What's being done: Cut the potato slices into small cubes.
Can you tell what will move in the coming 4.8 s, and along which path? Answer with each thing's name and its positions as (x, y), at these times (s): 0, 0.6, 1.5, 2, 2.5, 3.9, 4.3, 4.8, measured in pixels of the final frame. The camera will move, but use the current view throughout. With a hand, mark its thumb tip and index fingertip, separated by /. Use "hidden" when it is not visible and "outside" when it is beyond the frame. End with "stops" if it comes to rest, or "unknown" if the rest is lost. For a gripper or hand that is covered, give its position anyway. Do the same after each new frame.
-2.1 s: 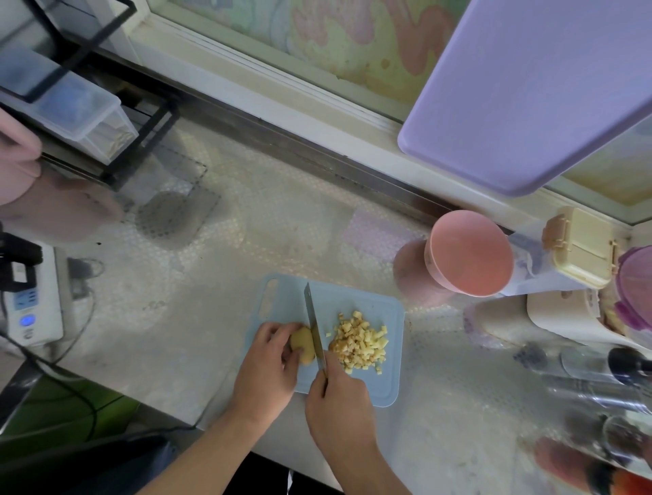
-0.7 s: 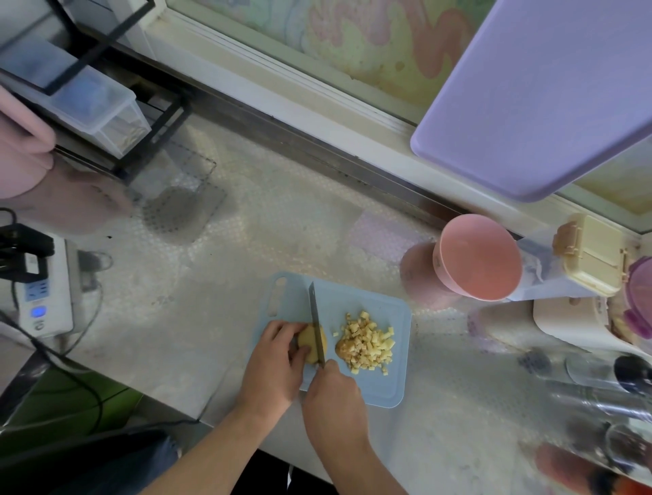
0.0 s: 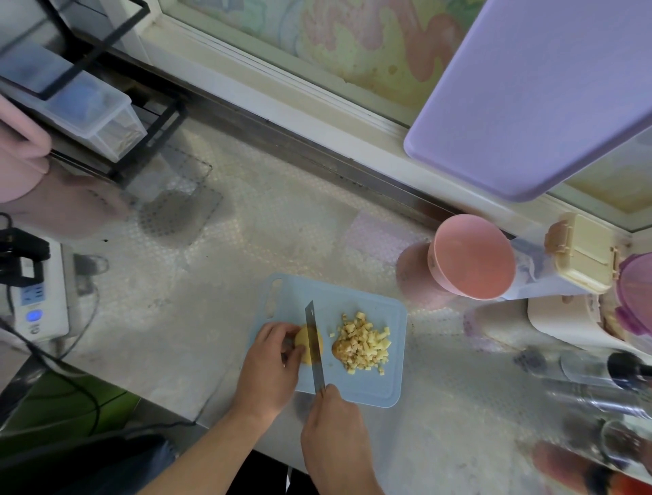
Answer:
cleaver with black handle: (317, 367) (311, 350) (312, 368) (310, 364) (309, 354) (315, 361) (314, 361) (307, 353)
right hand: (320, 393)/(318, 404) (313, 388)/(308, 385) (315, 398)/(313, 405) (313, 399)/(309, 402) (306, 391)/(305, 388) (315, 382)/(307, 381) (314, 382)/(311, 402) (311, 387)/(305, 386)

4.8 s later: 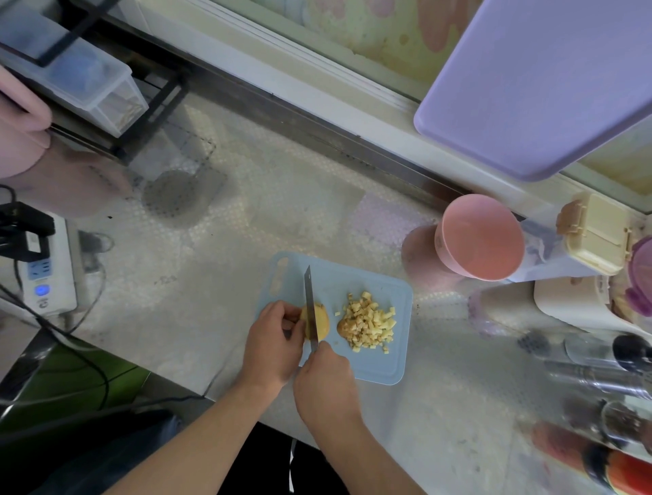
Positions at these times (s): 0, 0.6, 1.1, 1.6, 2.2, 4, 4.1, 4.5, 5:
cleaver with black handle: (313, 331) (317, 334) (314, 338) (313, 328) (314, 332) hidden hidden hidden (309, 387)
stack of potato slices: (316, 322) (314, 322) (315, 321) (315, 321) (314, 322) (315, 314) (312, 313) (308, 329) (304, 348)
left hand: (302, 320)/(300, 320) (300, 319)/(300, 317) (300, 319)/(300, 319) (299, 320)/(300, 320) (297, 320)/(298, 322) (303, 320)/(299, 326) (303, 321)/(299, 327) (298, 321)/(296, 328) (292, 334)/(295, 339)

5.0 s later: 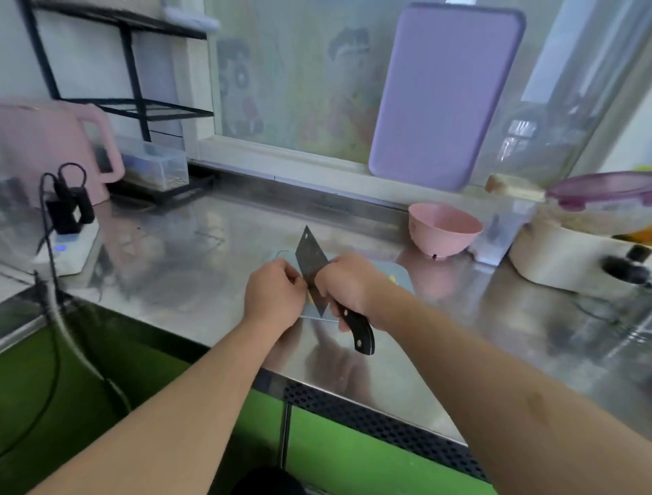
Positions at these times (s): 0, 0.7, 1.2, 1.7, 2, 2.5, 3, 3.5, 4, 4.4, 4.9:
cleaver with black handle: (320, 289) (350, 265) (369, 262) (356, 269) (353, 270) (353, 271) (354, 270) (359, 268) (356, 269) (352, 270) (345, 277)
stack of potato slices: (310, 297) (318, 283) (320, 277) (316, 273) (315, 275) (316, 276) (316, 276) (316, 275) (319, 277) (311, 278) (308, 278)
left hand: (297, 277)/(300, 281) (302, 277)/(306, 271) (330, 277)/(317, 263) (324, 278)/(319, 255) (319, 279)/(321, 256) (291, 278)/(310, 270) (290, 257)/(304, 249) (314, 272)/(321, 257) (330, 282)/(332, 259) (316, 281)/(320, 270) (315, 283)/(318, 263)
right hand: (325, 294)/(322, 301) (354, 269)/(359, 275) (374, 270)/(379, 271) (363, 275)/(363, 283) (364, 277)/(365, 284) (365, 277)/(366, 285) (365, 274)/(363, 284) (372, 274)/(373, 281) (368, 275)/(366, 284) (365, 277)/(365, 287) (360, 283)/(355, 288)

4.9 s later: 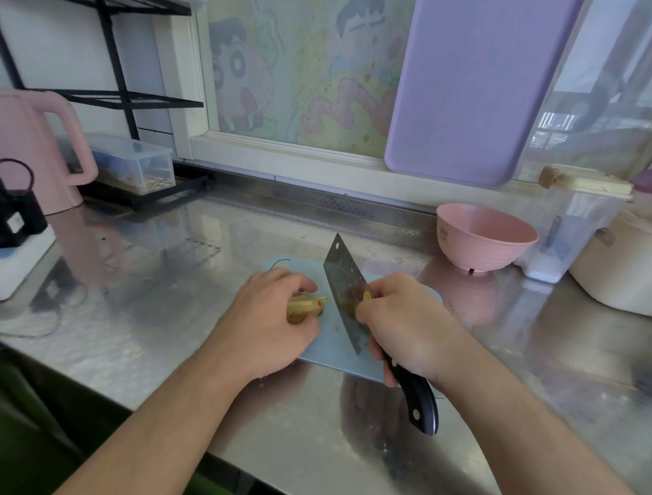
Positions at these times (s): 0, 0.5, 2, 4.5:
cleaver with black handle: (354, 309) (342, 313) (363, 301) (335, 304)
left hand: (313, 314)/(318, 286) (316, 311)/(321, 280) (318, 315)/(319, 304) (317, 303)/(310, 301)
right hand: (375, 318)/(368, 325) (364, 319)/(357, 327) (375, 291)/(389, 325) (345, 298)/(345, 322)

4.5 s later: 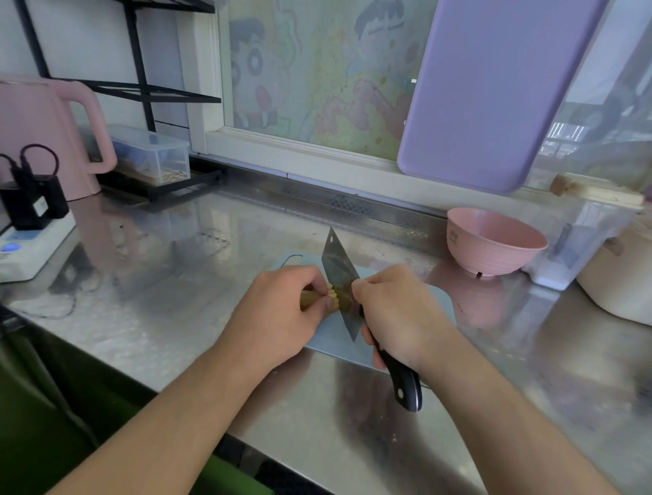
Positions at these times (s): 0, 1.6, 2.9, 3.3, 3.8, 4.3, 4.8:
right hand: (358, 292)/(358, 315) (372, 284)/(380, 314) (365, 287)/(373, 319) (363, 287)/(371, 318) unknown

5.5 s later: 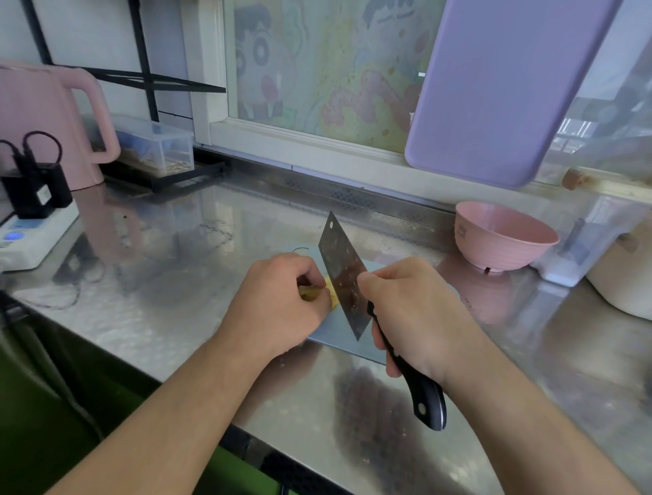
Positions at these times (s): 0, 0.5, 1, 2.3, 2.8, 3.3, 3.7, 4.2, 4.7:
cleaver with black handle: (354, 294) (351, 295) (349, 296) hidden hidden (360, 308) (374, 297) (366, 303) (347, 298)
left hand: (323, 291)/(322, 292) (324, 288)/(321, 292) (326, 288)/(322, 291) (323, 292)/(321, 292) (316, 311)/(323, 298) (333, 300)/(335, 288) (333, 300)/(328, 298) stops

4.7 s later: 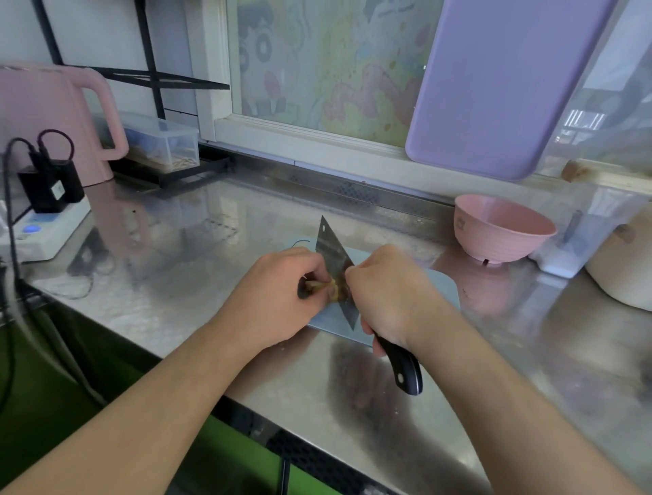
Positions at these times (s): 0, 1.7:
left hand: (330, 288)/(324, 289) (316, 283)/(324, 285)
right hand: (356, 273)/(358, 296) (361, 276)/(365, 307)

